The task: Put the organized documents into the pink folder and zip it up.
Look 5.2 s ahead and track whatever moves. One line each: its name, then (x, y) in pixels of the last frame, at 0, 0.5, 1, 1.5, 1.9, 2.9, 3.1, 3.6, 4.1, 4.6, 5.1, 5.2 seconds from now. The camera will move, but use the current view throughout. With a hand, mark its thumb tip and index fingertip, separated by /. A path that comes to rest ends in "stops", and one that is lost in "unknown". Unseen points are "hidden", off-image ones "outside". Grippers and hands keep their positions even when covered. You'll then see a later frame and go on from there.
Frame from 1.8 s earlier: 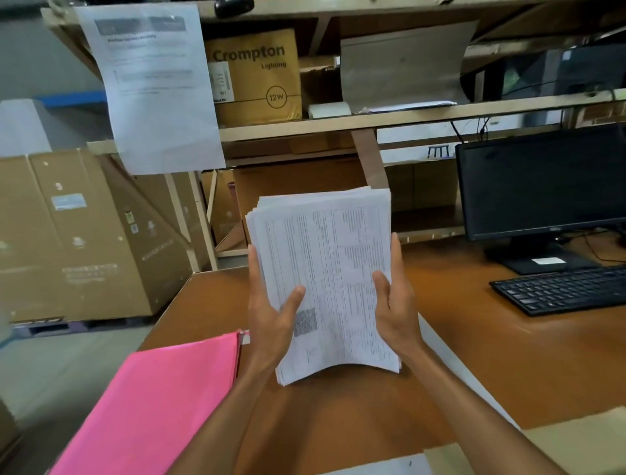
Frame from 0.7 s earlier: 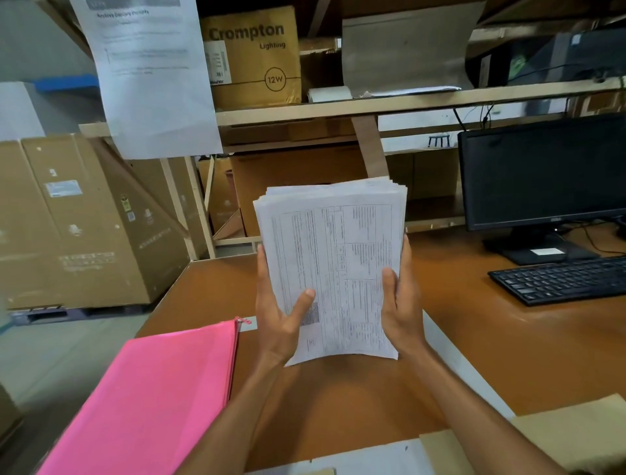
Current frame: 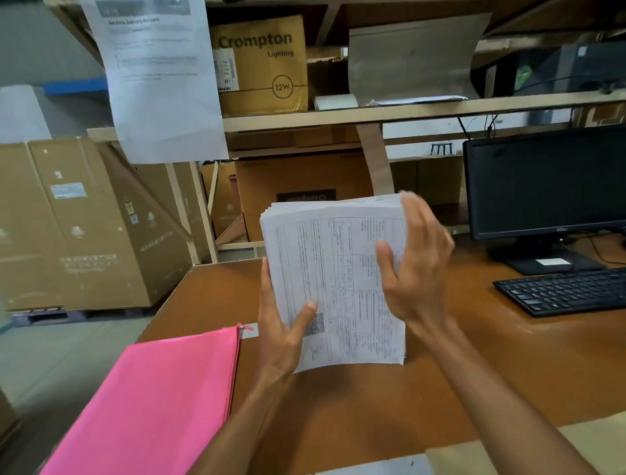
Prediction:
left hand: (316, 298)/(267, 258) (316, 299)/(267, 261) (313, 299)/(267, 261) (316, 298)/(268, 260) (315, 299)/(268, 260) (309, 296)/(268, 262) (308, 296)/(268, 262) (307, 295)/(268, 261) (306, 294)/(270, 261) (294, 284)/(265, 255) stops
right hand: (379, 237)/(403, 194) (320, 230)/(330, 188) (283, 242)/(290, 190) (327, 216)/(337, 187) (344, 206)/(351, 191) (306, 230)/(308, 189) (302, 229)/(302, 186) (377, 224)/(395, 178) (380, 272)/(402, 238) (385, 272)/(401, 240) (388, 278)/(400, 248) (387, 280)/(399, 249)

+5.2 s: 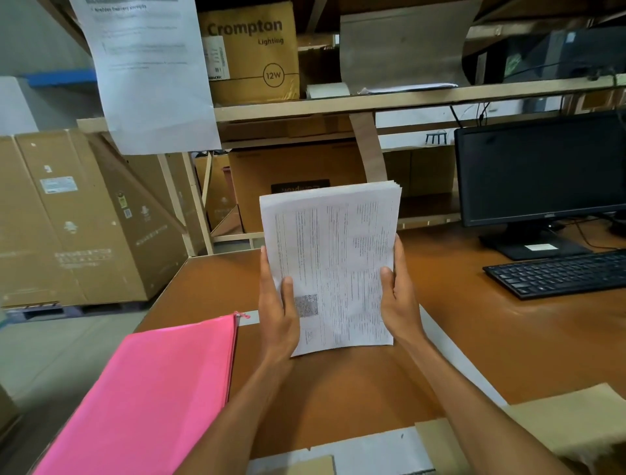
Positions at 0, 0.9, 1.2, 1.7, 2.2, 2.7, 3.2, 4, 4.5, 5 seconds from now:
stack of white printed documents: (333, 267) (334, 291) (335, 300) (342, 308) (353, 317) (359, 305) (398, 283) (388, 288) (385, 289) (392, 315)
pink zippered folder: (145, 396) (145, 396) (145, 396) (145, 396) (141, 405) (193, 374) (254, 353) stops
left hand: (287, 275)/(262, 246) (281, 273)/(283, 248) (284, 283)/(288, 259) (261, 310)/(264, 295) (229, 370)/(205, 369) (253, 335)/(252, 345) (325, 341)/(310, 346) (320, 333)/(310, 344) (321, 333)/(308, 333) (315, 336)/(316, 331)
right hand: (379, 265)/(391, 235) (372, 265)/(371, 240) (366, 286)/(372, 254) (369, 305)/(378, 272) (384, 314)/(395, 283) (391, 307)/(407, 279) (426, 300)/(450, 286) (416, 301)/(435, 281) (415, 302)/(434, 281) (423, 308)/(424, 282)

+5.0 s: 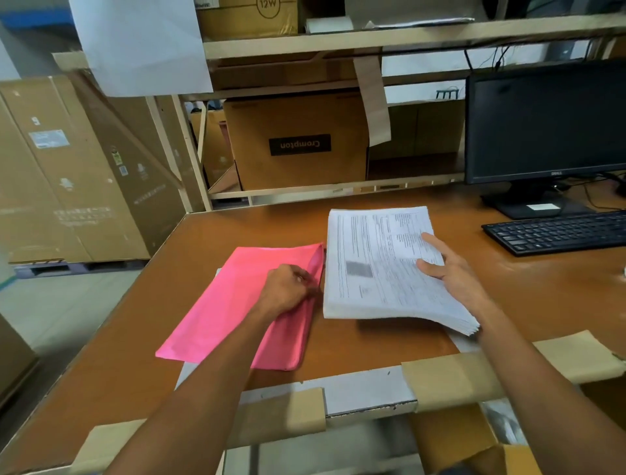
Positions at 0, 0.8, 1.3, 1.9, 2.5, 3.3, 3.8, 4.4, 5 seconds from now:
stack of white printed documents: (387, 268) (365, 282) (362, 284) (357, 281) (354, 284) (344, 298) (342, 296) (343, 302) (339, 308)
pink zippered folder: (250, 306) (249, 316) (250, 312) (248, 309) (263, 306) (263, 319) (270, 313) (277, 318) (277, 317)
left hand: (311, 287)/(312, 283) (299, 299)/(300, 292) (294, 331)/(297, 314) (297, 325)/(296, 304) (315, 280)/(312, 267) (318, 278)/(310, 261) (321, 269)/(313, 257) (329, 269)/(322, 261) (329, 264)/(325, 257)
right hand: (418, 261)/(421, 236) (390, 269)/(387, 242) (386, 276)/(385, 249) (377, 270)/(379, 239) (364, 278)/(371, 248) (341, 287)/(347, 256) (334, 288)/(342, 256) (343, 270)/(335, 255) (346, 270)/(330, 277)

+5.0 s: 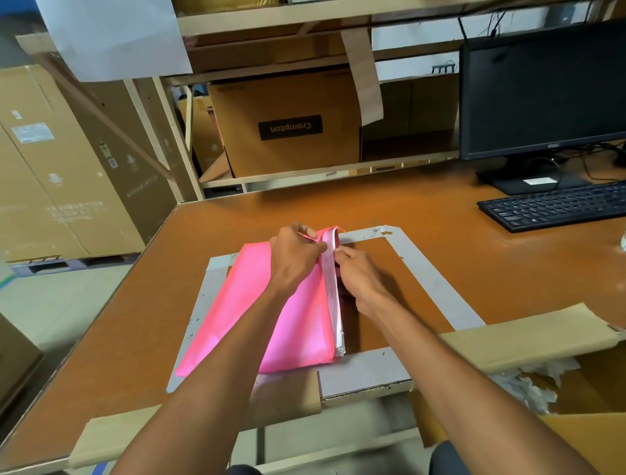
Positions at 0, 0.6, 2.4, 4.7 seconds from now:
stack of white printed documents: (334, 292) (338, 309) hidden hidden
pink zippered folder: (268, 304) (270, 309) (290, 302) (289, 259)
left hand: (321, 248)/(316, 241) (339, 276)/(322, 263) (329, 243)/(322, 234) (328, 238)/(322, 226)
right hand: (338, 253)/(323, 261) (344, 278)/(334, 279) (338, 227)/(328, 226) (348, 242)/(348, 248)

